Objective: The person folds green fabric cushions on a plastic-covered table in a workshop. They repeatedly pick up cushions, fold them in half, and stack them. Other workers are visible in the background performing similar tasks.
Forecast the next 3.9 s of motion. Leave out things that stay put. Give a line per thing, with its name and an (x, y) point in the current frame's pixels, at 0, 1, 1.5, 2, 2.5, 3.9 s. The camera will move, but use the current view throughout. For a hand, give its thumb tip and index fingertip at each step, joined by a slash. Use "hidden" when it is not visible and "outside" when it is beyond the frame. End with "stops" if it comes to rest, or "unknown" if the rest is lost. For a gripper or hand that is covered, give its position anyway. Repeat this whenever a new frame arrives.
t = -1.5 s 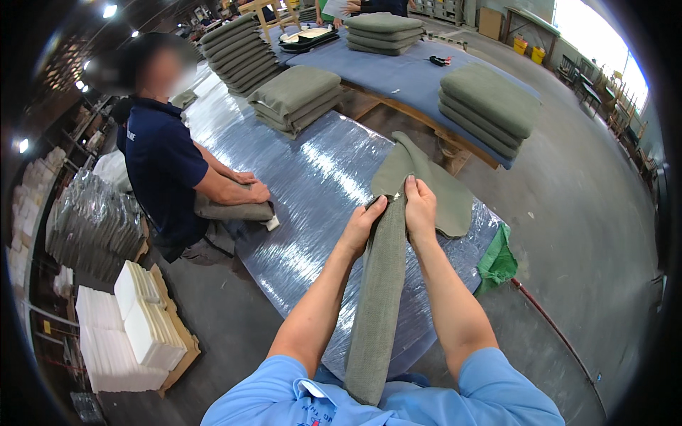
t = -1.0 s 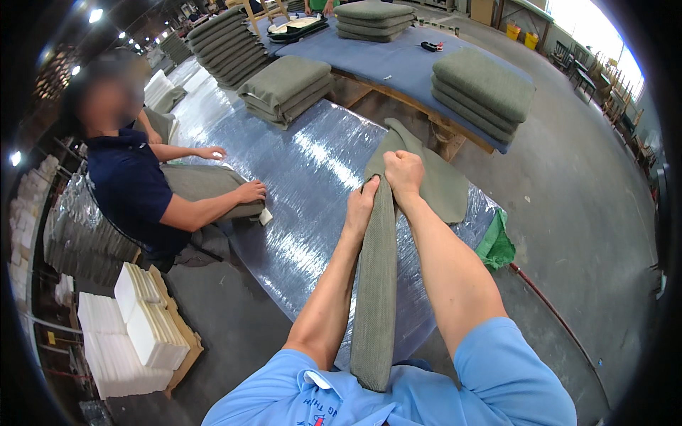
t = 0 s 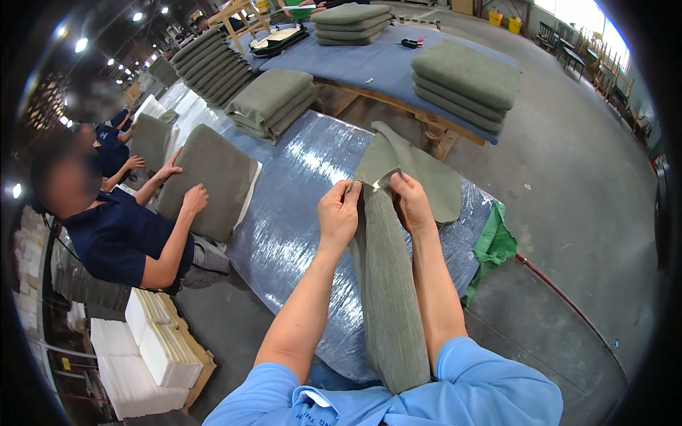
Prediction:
green fabric-covered cushion: (388, 285) (370, 284) (376, 294) (373, 295) (375, 292) (366, 288)
left hand: (357, 182)/(358, 185) (347, 160)/(364, 184) (358, 184)/(362, 202) (335, 192)/(344, 202) (339, 198)/(345, 204) (335, 182)/(337, 185)
right hand: (397, 168)/(381, 175) (379, 175)/(377, 190) (367, 162)/(374, 179) (348, 163)/(355, 180) (343, 158)/(351, 179) (341, 179)/(343, 181)

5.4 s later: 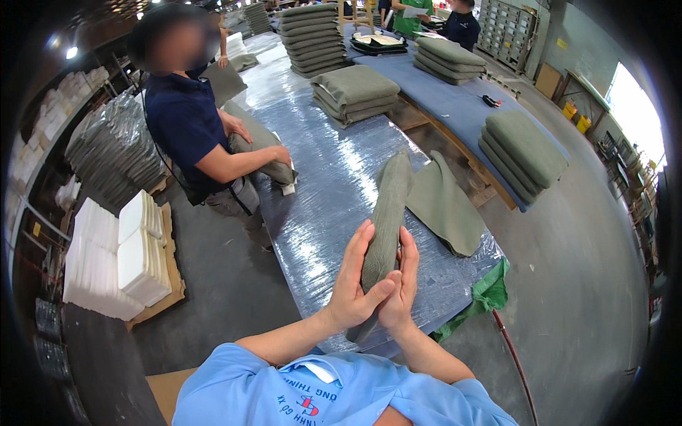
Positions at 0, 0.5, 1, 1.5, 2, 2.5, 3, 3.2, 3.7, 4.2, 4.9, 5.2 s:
green fabric-covered cushion: (385, 234) (379, 240) (390, 235) (390, 248) (399, 241) (401, 254) (397, 273) (384, 275) (384, 281) (377, 279) (373, 272) (368, 269)
left hand: (390, 283)/(369, 227) (384, 305)/(357, 244) (388, 311)/(371, 253) (384, 333)/(389, 303) (381, 292)/(365, 242) (366, 268)/(356, 237) (381, 213)/(392, 209) (377, 223)/(395, 223) (371, 255)/(385, 245) (344, 289)/(362, 274) (346, 299)/(351, 278) (330, 285)/(349, 272)
right hand: (395, 271)/(406, 232) (392, 276)/(394, 244) (405, 284)/(384, 269) (419, 230)/(408, 219) (454, 183)/(447, 180) (497, 242)/(489, 241) (424, 294)/(418, 265) (409, 277)/(412, 247) (419, 254)/(421, 236) (396, 299)/(393, 274) (383, 296)/(390, 274) (375, 302)/(380, 278)

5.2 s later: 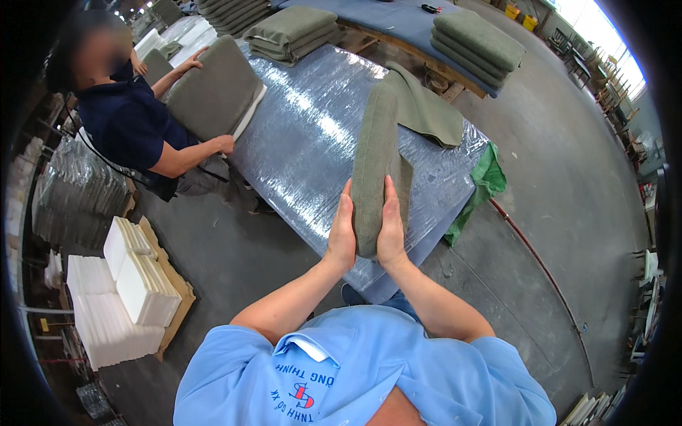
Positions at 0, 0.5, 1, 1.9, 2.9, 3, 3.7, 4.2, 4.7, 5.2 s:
green fabric-covered cushion: (376, 168) (377, 165) (383, 164) (410, 156) (386, 208) (393, 211) (401, 218) (402, 218) (399, 217) (406, 214)
left hand: (346, 195)/(356, 180) (358, 179)/(358, 166) (390, 133)/(377, 123) (400, 195)/(382, 141) (384, 297)/(400, 262) (387, 280)/(402, 243) (407, 162)/(401, 131) (414, 140)/(408, 117) (410, 119)/(402, 103) (406, 107)/(408, 113)
right hand: (398, 196)/(389, 176) (403, 169)/(393, 156) (411, 132)/(402, 126) (437, 177)/(434, 133) (412, 113)/(418, 104) (414, 117)/(415, 112) (430, 118)/(429, 118) (429, 121)/(425, 118) (428, 120)/(425, 118) (430, 118)/(417, 121)

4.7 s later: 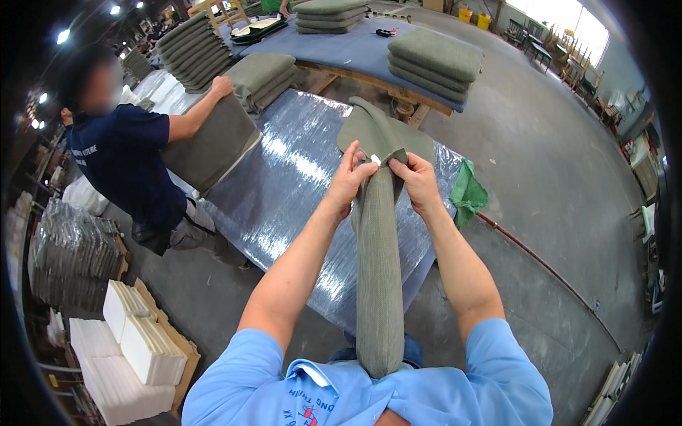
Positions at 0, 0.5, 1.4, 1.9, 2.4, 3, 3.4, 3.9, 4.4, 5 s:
green fabric-covered cushion: (378, 264) (383, 261) (384, 263) (373, 264) (375, 262) (373, 264) (380, 266) (377, 257) (379, 254) (369, 248)
left hand: (372, 164)/(363, 147) (366, 152)/(369, 158) (393, 131)/(382, 152) (383, 176)/(386, 166) (371, 162)/(376, 167) (366, 166)/(378, 175) (358, 166)/(370, 172) (352, 145)/(352, 160) (365, 125)/(363, 146) (385, 167)/(371, 163)
right hand: (391, 161)/(387, 159) (392, 159)/(380, 165) (396, 167)/(395, 183) (391, 164)/(384, 163) (395, 154)/(396, 159) (369, 135)/(378, 152) (362, 133)/(370, 145) (370, 153)/(365, 168) (376, 157)/(378, 173) (367, 133)/(376, 154)

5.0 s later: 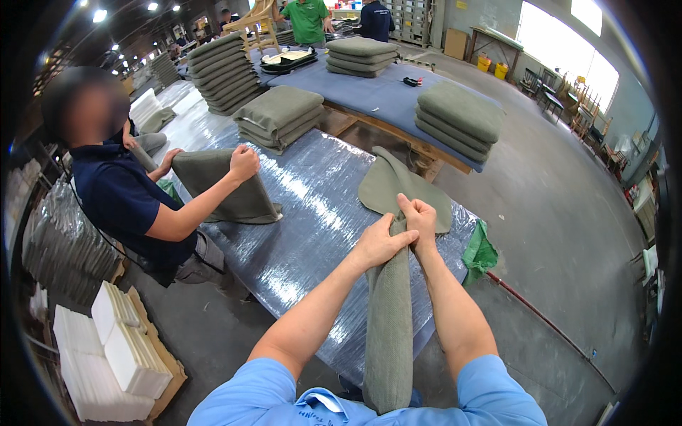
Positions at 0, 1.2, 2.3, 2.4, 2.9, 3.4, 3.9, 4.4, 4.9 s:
green fabric-covered cushion: (389, 309) (377, 264) (384, 361) (382, 363) (390, 368) (402, 377) (403, 386) (397, 388) (407, 381)
left hand: (416, 233)/(400, 226) (293, 211)/(297, 214) (326, 376)/(331, 375) (325, 380)/(329, 378) (331, 365)/(321, 358) (328, 360)/(323, 358) (341, 349)/(337, 349) (331, 344)/(329, 347) (333, 342)/(329, 347)
right hand: (400, 195)/(406, 217) (479, 295)/(457, 290) (476, 292)/(454, 306) (465, 291)/(445, 306) (473, 286)/(456, 305) (388, 320)/(391, 313) (359, 340)/(361, 333) (356, 331)/(364, 325) (382, 323)/(385, 318)

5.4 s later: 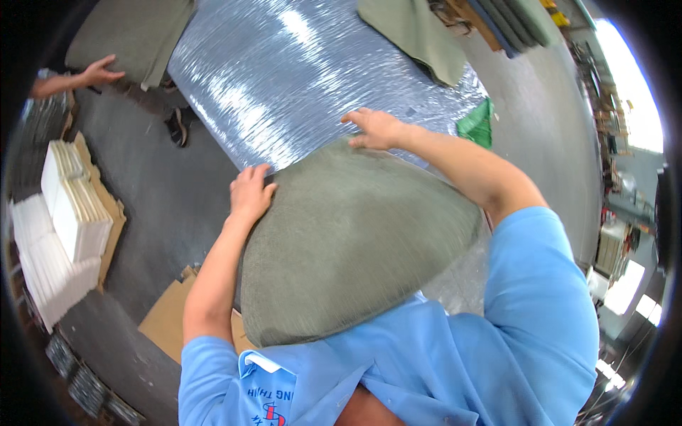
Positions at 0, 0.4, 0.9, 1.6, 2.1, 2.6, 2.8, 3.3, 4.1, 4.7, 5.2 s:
green fabric-covered cushion: (352, 243) (350, 236) (327, 219) (312, 200) (320, 199) (338, 240) (339, 246) (347, 244) (347, 210) (343, 210) (349, 178)
left hand: (271, 181)/(265, 171) (227, 298)/(247, 279) (191, 265)/(227, 238) (303, 222)/(267, 174) (276, 230)/(243, 193) (288, 297)/(277, 272) (302, 282)/(297, 252) (287, 217)/(282, 204) (175, 271)/(205, 244) (170, 261)/(200, 237) (192, 281)/(229, 242)
right hand: (350, 140)/(346, 124) (457, 191)/(436, 184) (475, 124)/(427, 142) (373, 179)/(364, 145) (360, 186)/(358, 150) (412, 252)/(411, 214) (397, 264)/(388, 219) (347, 208)/(340, 185) (484, 145)/(423, 146) (482, 169)/(428, 143) (472, 80)/(426, 73)

